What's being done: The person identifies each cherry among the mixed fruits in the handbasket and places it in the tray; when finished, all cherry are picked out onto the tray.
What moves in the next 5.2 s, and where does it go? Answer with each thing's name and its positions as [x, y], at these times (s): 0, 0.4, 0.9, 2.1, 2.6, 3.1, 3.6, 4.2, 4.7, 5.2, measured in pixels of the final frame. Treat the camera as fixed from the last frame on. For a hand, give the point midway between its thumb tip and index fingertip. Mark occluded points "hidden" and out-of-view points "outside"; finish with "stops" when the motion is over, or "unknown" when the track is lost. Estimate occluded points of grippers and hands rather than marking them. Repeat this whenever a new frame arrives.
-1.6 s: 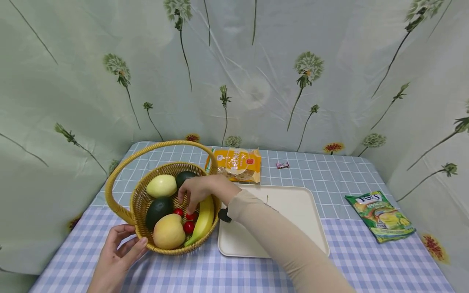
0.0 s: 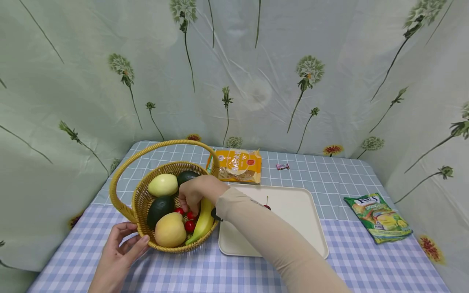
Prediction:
red cherry: [191, 215] [192, 215] [192, 216] [203, 198] [234, 195] [269, 200] [284, 206] [285, 211] stops
right hand: [189, 215] [191, 218] [191, 219] [199, 202] [230, 197] [266, 200] [281, 207] [282, 212] stops

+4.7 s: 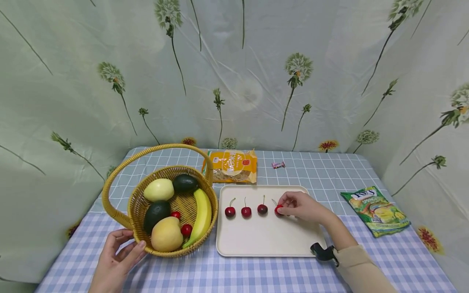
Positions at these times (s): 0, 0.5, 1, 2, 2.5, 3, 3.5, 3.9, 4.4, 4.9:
right hand: [277, 211] [279, 210] [276, 212] [277, 213] [269, 204] [238, 205] [211, 202] [193, 201] [174, 199] [168, 207]

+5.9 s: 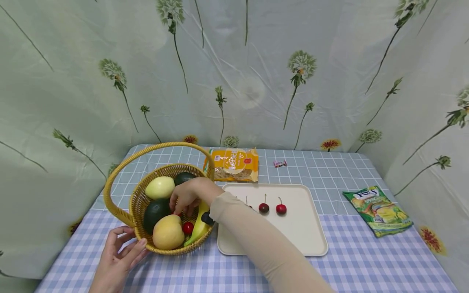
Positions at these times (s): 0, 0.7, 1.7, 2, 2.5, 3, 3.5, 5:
red cherry: hidden hidden hidden [186, 195] [218, 196] [251, 195] [280, 196] [295, 208]
right hand: [170, 216] [167, 216] [173, 209] [180, 204] [212, 201] [246, 199] [276, 200] [291, 214]

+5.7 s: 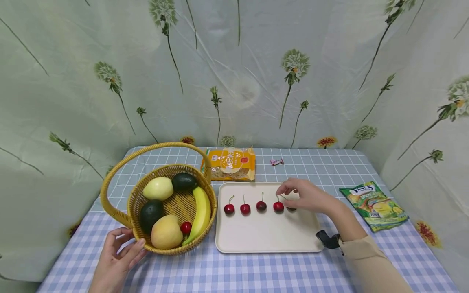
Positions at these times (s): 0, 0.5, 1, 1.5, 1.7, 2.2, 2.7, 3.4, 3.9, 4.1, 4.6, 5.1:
right hand: [280, 201] [290, 208] [289, 210] [286, 208] [285, 207] [284, 206] [282, 209] [285, 205] [255, 196] [233, 197] [195, 201] [171, 209]

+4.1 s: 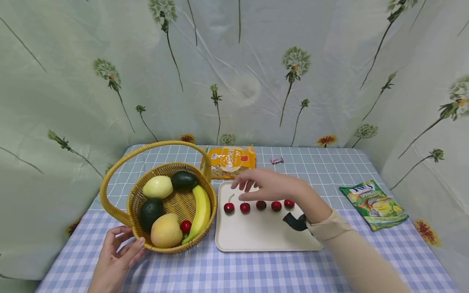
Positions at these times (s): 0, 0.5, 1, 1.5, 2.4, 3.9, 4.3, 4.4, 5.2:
red cherry: [185, 226] [185, 226] [185, 226] [185, 226] [186, 226] [181, 213] [188, 204] [190, 203] [202, 195]
right hand: [234, 196] [195, 200] [171, 208] [175, 220] [181, 229] [179, 218] [182, 210] [183, 209] [194, 201]

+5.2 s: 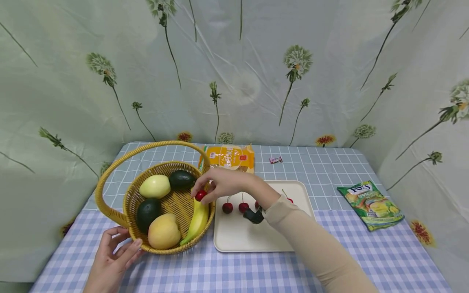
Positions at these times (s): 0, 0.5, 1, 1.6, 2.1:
red cherry: [201, 195] [220, 193] [257, 193] [300, 195] [304, 201]
right hand: [193, 201] [214, 196] [251, 196] [295, 198] [300, 205]

